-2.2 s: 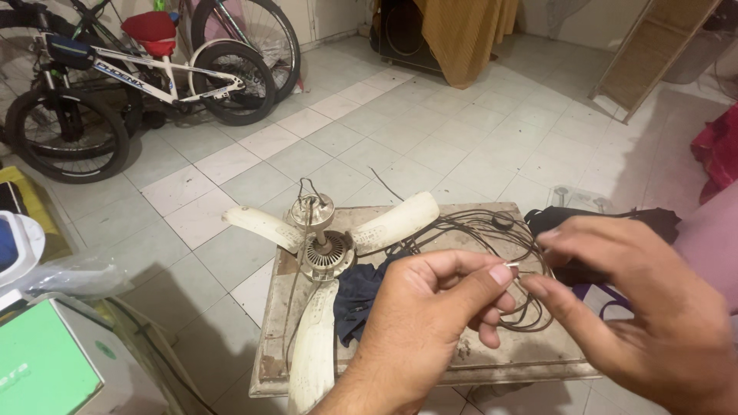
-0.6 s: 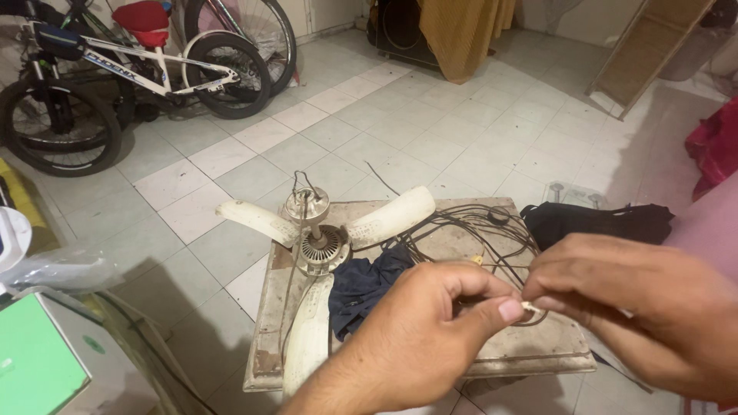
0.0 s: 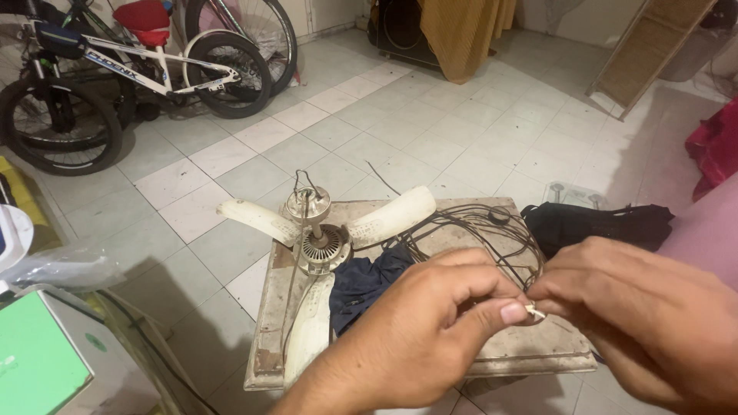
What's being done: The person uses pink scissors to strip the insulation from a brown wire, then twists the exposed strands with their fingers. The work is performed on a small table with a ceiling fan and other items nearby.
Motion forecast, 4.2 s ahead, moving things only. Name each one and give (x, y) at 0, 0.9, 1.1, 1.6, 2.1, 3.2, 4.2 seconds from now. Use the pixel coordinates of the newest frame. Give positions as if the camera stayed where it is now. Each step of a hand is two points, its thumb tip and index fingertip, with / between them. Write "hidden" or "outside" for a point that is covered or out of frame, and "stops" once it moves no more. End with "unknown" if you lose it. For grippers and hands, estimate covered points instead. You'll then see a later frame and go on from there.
brown wire with white tip: (530, 309) (525, 306) (527, 302) (517, 281) (498, 274) (473, 286) (435, 289)
left hand: (527, 316)/(516, 313) (520, 307)/(518, 318) (522, 306)/(519, 315) (516, 295)/(514, 300) (500, 291)/(498, 291) (472, 305)/(473, 302) (435, 292)/(437, 294)
right hand: (553, 314)/(539, 286) (555, 320)/(531, 271) (564, 313)/(541, 279) (582, 271)/(552, 227) (510, 278)/(495, 276) (481, 269)/(473, 266) (464, 284)/(454, 275)

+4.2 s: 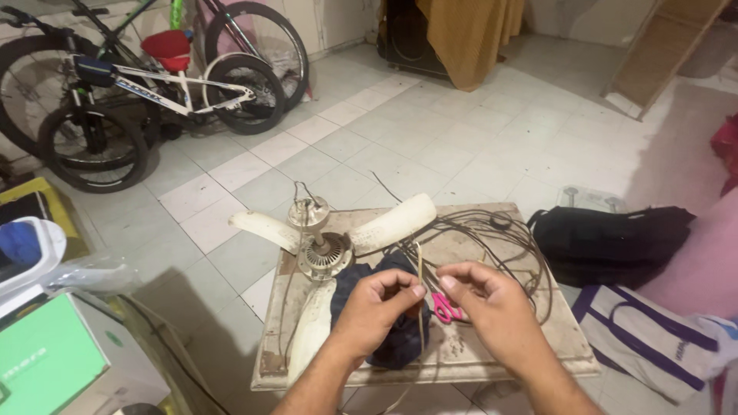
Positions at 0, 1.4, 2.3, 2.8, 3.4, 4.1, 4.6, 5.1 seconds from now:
brown wire with white tip: (421, 288) (442, 299) (447, 296) (453, 299) (449, 293) (456, 292) (447, 284) (457, 285)
left hand: (420, 291)/(423, 293) (436, 306)/(435, 295) (442, 309)/(439, 301) (443, 314)/(446, 301) (442, 306)/(444, 289) (447, 309)/(451, 291) (436, 294)/(438, 282) (437, 313)/(453, 283)
right hand: (446, 282)/(438, 274) (462, 291)/(453, 286) (466, 288)/(453, 284) (474, 287)/(463, 289) (472, 285)/(461, 285) (468, 282)/(455, 274) (463, 277)/(453, 286) (469, 281)/(467, 288)

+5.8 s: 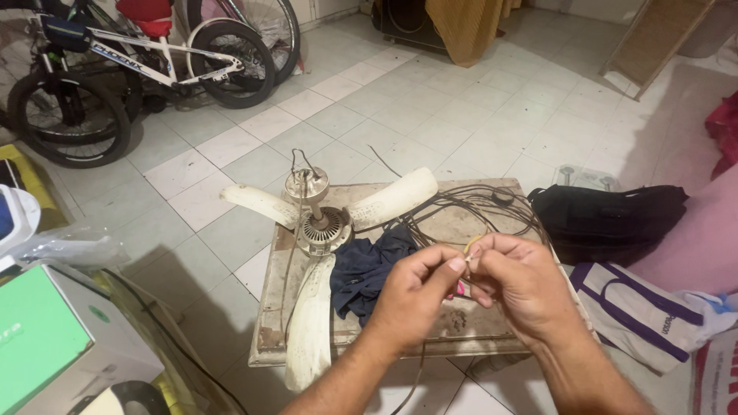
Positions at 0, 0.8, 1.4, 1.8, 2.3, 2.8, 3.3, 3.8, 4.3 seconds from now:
left hand: (462, 261)/(474, 269) (451, 252)/(461, 256) (448, 271)/(461, 253) (466, 267)/(470, 254) (464, 259)/(463, 259) (462, 268)/(464, 260) (463, 269)/(466, 256) (460, 270)/(464, 257) (458, 265)/(468, 271)

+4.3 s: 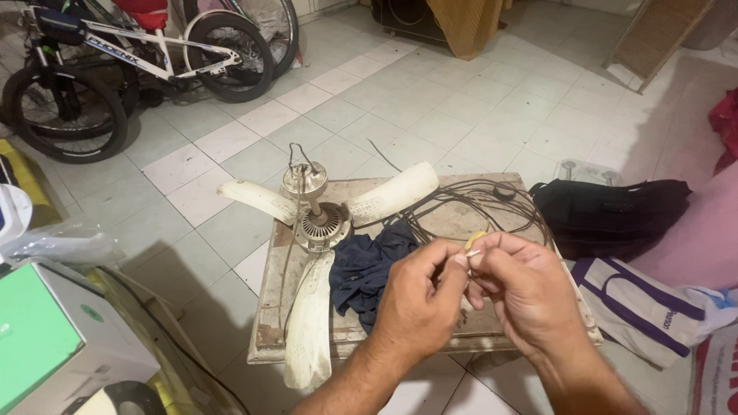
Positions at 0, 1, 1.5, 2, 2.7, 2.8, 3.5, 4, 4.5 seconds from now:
brown wire with white tip: (468, 255) (462, 224) (473, 228) (465, 220) (470, 223) (474, 224) (477, 228) (474, 222) (473, 221)
left hand: (461, 261)/(470, 268) (453, 240)/(452, 227) (459, 238)/(464, 243) (453, 222)/(456, 237) (459, 233)/(458, 227) (462, 235)/(467, 217) (462, 246)/(468, 225) (467, 220)/(477, 233) (466, 225)/(466, 226)
right hand: (477, 253)/(471, 257) (480, 224)/(471, 226) (485, 228)/(478, 228) (484, 225)/(469, 224) (488, 225)/(475, 232) (490, 224)/(482, 230) (494, 229)/(487, 234) (491, 232)/(483, 226) (492, 226)/(479, 222)

